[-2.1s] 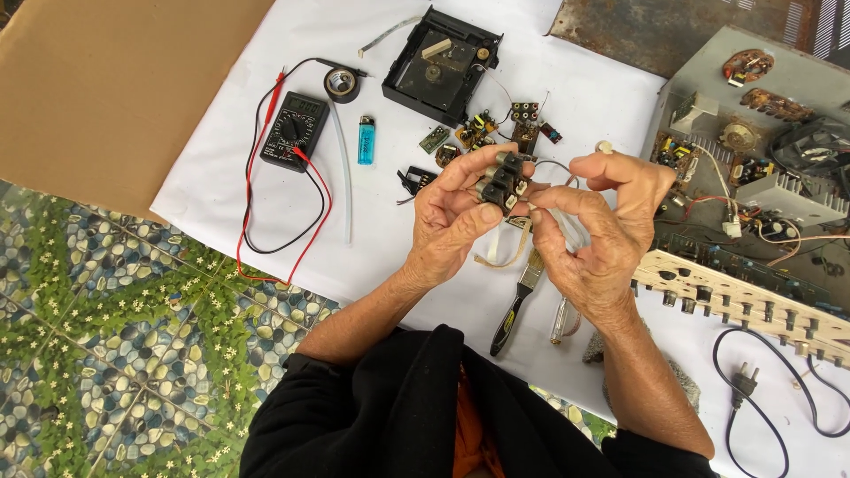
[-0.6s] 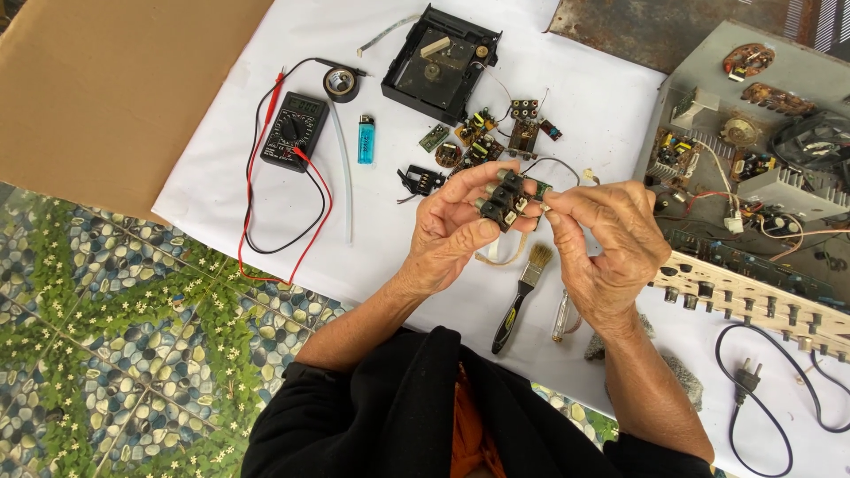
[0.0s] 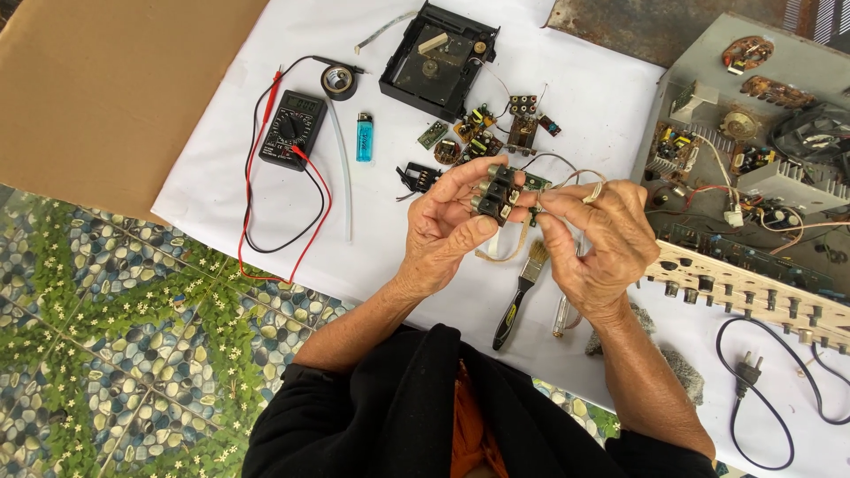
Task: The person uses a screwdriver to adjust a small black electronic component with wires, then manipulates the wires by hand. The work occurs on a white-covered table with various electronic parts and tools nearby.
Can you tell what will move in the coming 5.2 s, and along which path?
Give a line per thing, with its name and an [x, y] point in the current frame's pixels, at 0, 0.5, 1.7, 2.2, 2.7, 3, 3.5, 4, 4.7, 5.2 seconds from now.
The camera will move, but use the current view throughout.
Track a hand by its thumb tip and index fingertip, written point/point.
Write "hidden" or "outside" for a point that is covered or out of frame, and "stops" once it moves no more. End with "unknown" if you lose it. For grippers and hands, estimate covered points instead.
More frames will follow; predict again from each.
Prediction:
black RCA jack block with white wires: [499, 194] [509, 198] [508, 202] [524, 214] [525, 213] [538, 189] [555, 163] [550, 164] [544, 181] [540, 184]
left hand: [498, 223]/[501, 161] [503, 226]/[510, 165] [512, 231]/[514, 166] [524, 249]/[522, 193] [512, 228]/[518, 183] [528, 203]/[540, 156] [555, 180]/[562, 128] [554, 183]/[554, 133] [547, 202]/[547, 154] [546, 204]/[546, 155]
right hand: [536, 210]/[540, 202] [547, 202]/[621, 180] [546, 214]/[560, 203] [541, 214]/[554, 206] [538, 215]/[551, 206] [549, 192]/[565, 181] [573, 161]/[584, 152] [565, 156]/[577, 153] [561, 169]/[574, 169] [562, 177]/[578, 172]

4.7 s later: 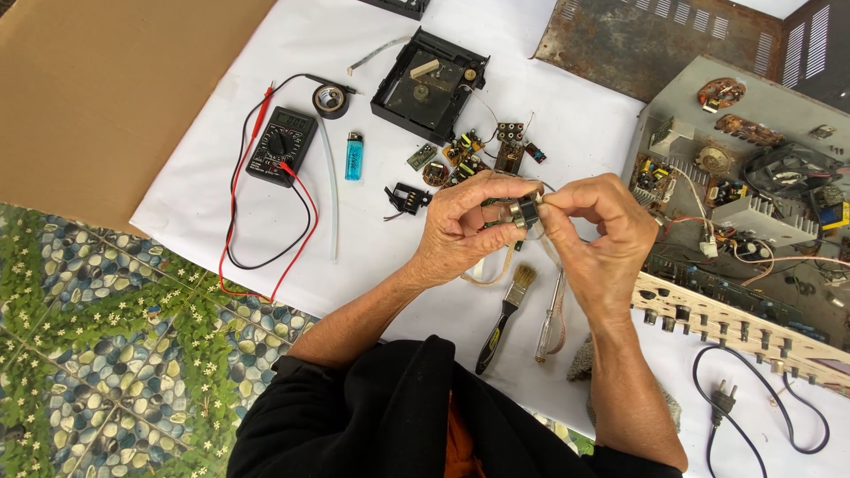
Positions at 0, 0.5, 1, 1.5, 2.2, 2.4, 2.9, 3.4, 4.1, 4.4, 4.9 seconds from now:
black RCA jack block with white wires: [526, 211] [522, 214] [519, 213] [515, 216] [499, 211] [500, 206] [496, 201] [499, 215] [498, 207] [496, 205] [509, 228]
left hand: [528, 232]/[529, 186] [527, 235]/[527, 187] [528, 235]/[522, 183] [520, 237]/[513, 187] [477, 213]/[510, 172] [478, 206]/[506, 169] [484, 201]/[496, 163] [490, 215]/[499, 186] [510, 238]/[497, 175] [505, 234]/[496, 176] [507, 253]/[518, 204]
right hand: [543, 199]/[555, 201] [543, 207]/[558, 203] [537, 194]/[542, 203] [528, 197]/[537, 207] [572, 247]/[572, 231] [498, 272]/[528, 251] [508, 246]/[518, 243] [553, 230]/[557, 230] [538, 229]/[542, 225] [511, 246]/[589, 198] [522, 244]/[525, 241]

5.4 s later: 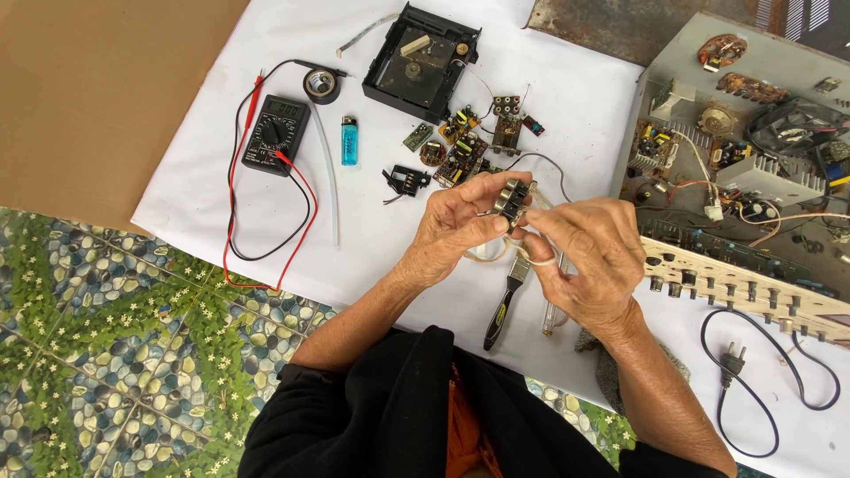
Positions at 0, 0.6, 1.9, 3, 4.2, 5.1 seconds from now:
black RCA jack block with white wires: [513, 203] [538, 150] [539, 117] [542, 121] [535, 106] [548, 125]
left hand: [506, 220]/[518, 172] [530, 167]/[549, 125] [524, 143]/[560, 80] [530, 149]/[556, 84] [531, 136]/[543, 69] [535, 148]/[563, 92]
right hand: [529, 228]/[526, 215] [539, 185]/[536, 184] [564, 131]/[591, 146] [563, 132]/[587, 147] [561, 126]/[556, 145] [585, 151]/[580, 179]

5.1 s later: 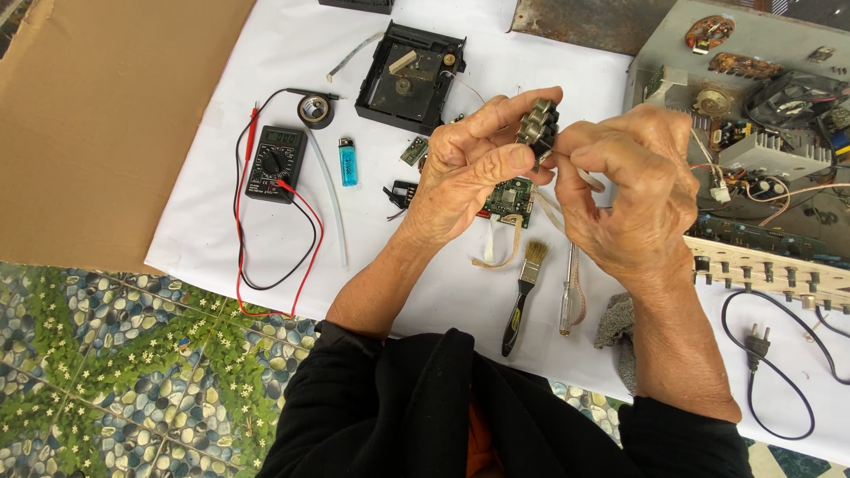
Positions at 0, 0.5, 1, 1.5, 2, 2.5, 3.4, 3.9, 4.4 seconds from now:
black RCA jack block with white wires: [539, 129] [542, 130] [538, 122] [544, 123] [555, 125] [557, 127] [560, 136] stops
left hand: [528, 153]/[550, 95] [532, 153]/[556, 94] [523, 144]/[549, 91] [519, 130]/[558, 98] [524, 133]/[536, 120] [531, 135]/[543, 140] [528, 143]/[571, 127] [526, 145]/[571, 127] [532, 139]/[531, 175]
right hand: [579, 150]/[577, 178] [585, 146]/[591, 168] [561, 147]/[569, 156] [541, 146]/[565, 135] [551, 142]/[569, 133] [544, 152]/[569, 135] [541, 170]/[569, 155] [545, 186]/[570, 159] [558, 158]/[576, 152]

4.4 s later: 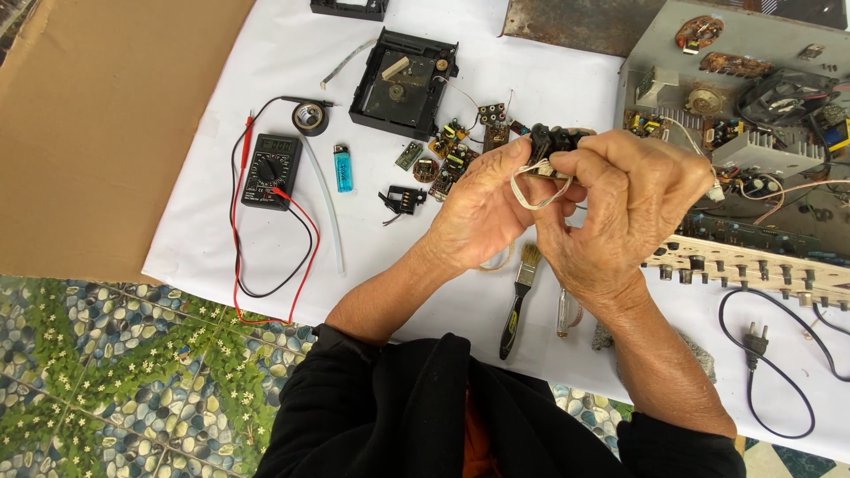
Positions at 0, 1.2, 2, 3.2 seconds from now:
black RCA jack block with white wires: [554, 145] [569, 154] [538, 119] [527, 117]
left hand: [523, 144]/[524, 180] [543, 160]/[578, 136] [517, 128]/[544, 107] [511, 137]/[534, 100]
right hand: [548, 163]/[566, 157] [584, 178]/[580, 163] [550, 131]/[549, 134] [550, 123]/[543, 133]

